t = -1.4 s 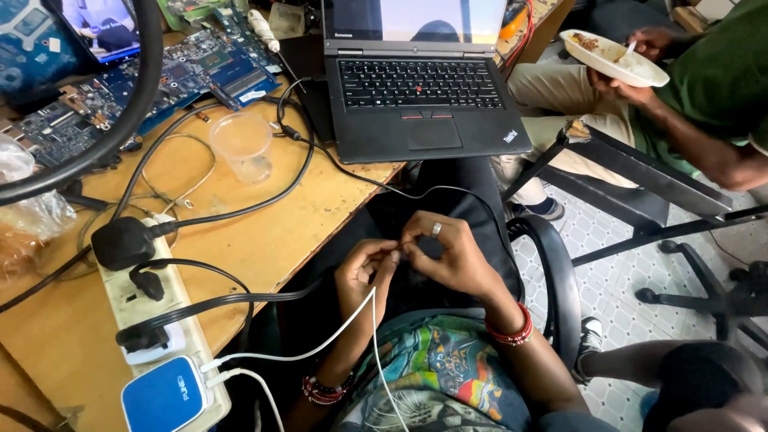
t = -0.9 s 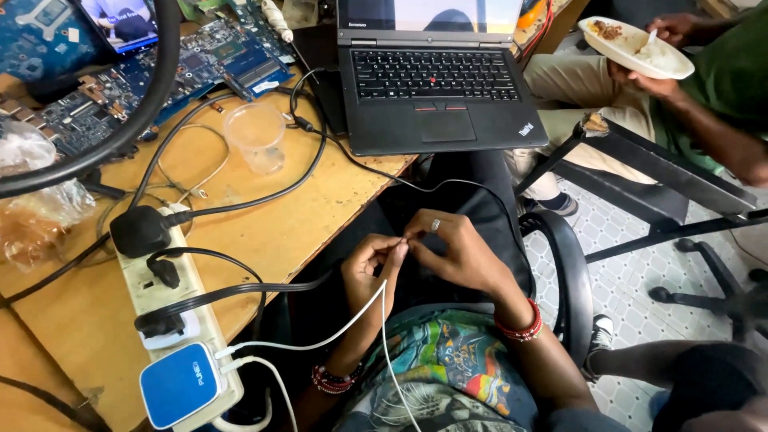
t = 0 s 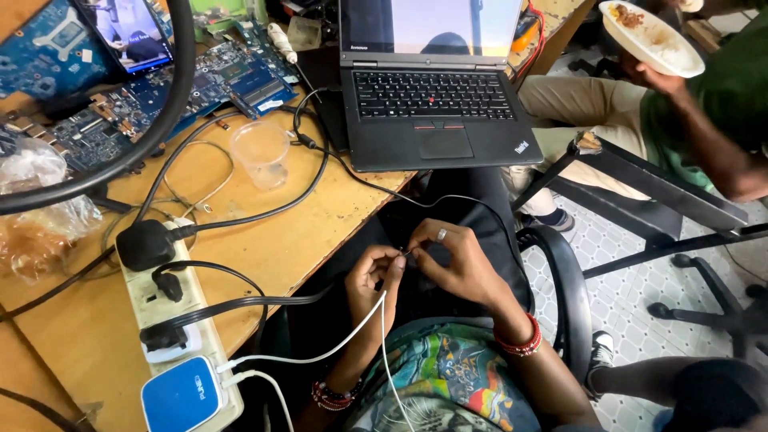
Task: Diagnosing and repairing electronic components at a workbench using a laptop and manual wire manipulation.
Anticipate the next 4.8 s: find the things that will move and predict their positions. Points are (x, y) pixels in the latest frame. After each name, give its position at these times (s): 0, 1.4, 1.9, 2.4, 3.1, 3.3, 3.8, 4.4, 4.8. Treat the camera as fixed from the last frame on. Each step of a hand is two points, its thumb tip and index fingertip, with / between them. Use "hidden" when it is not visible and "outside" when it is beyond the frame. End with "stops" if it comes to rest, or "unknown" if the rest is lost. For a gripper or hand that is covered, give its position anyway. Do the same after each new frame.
short thin wire piece: (404, 253) (402, 258) (403, 260) (403, 259) (389, 258) (389, 258) (394, 259) (406, 257) (409, 257)

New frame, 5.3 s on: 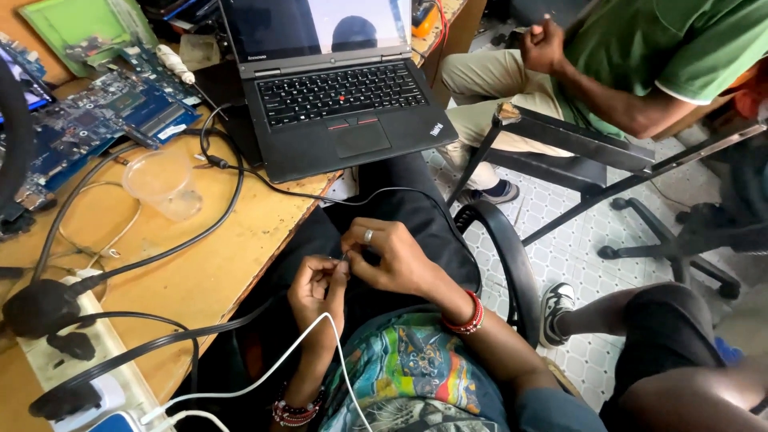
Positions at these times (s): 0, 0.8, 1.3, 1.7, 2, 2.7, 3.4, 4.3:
right hand: (344, 253)/(342, 254) (399, 151)/(401, 149) (366, 162)/(367, 160) (357, 166)/(355, 167) (357, 163)/(357, 161) (427, 145)/(431, 138) (365, 164)/(363, 161) (342, 262)/(340, 261)

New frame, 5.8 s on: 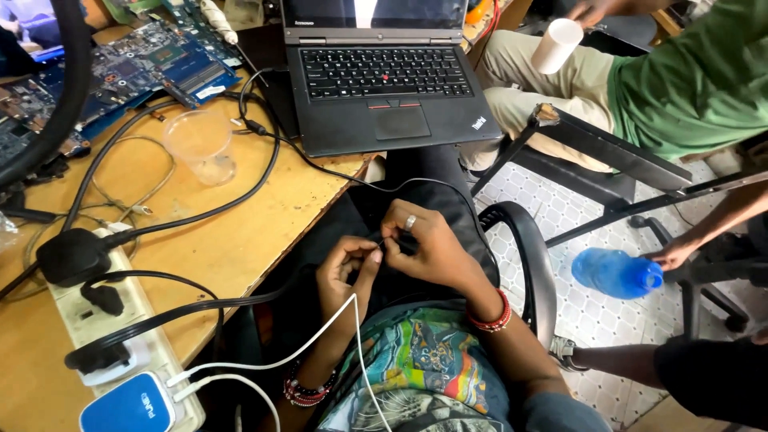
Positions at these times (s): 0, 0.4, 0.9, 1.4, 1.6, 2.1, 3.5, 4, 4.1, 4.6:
left hand: (379, 252)/(375, 246) (366, 251)/(366, 245) (370, 249)/(364, 249) (371, 251)/(371, 248) (370, 252)/(375, 248) (366, 255)/(375, 263) (375, 254)/(371, 239) (370, 250)/(369, 246) stops
right hand: (379, 237)/(386, 237) (375, 250)/(380, 251) (375, 239)/(380, 240) (376, 240)/(373, 239) (380, 235)/(377, 239) (383, 235)/(376, 238) (388, 228)/(381, 234) (378, 235)/(370, 236) (375, 238)/(368, 238) (372, 235)/(363, 227)

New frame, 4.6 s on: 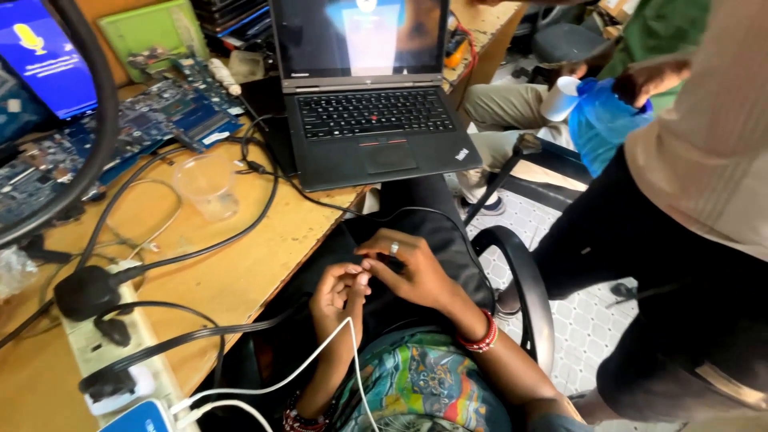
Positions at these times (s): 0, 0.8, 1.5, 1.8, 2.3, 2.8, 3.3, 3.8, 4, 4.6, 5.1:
left hand: (365, 277)/(359, 273) (362, 277)/(360, 275) (361, 276)/(348, 262) (365, 276)/(351, 256) (371, 277)/(355, 257) (378, 282)/(363, 263) (372, 278)/(360, 257) (368, 276)/(355, 253) (364, 276)/(355, 249) (354, 271)/(363, 264) (366, 276)/(370, 277)
right hand: (365, 260)/(356, 253) (366, 264)/(367, 266) (364, 266)/(357, 259) (367, 265)/(362, 261) (365, 263)/(366, 259) (366, 260)/(367, 260) (361, 266)/(362, 262) (362, 268)/(366, 267) (362, 270)/(367, 270) (361, 273)/(368, 274) (363, 263)/(375, 266)

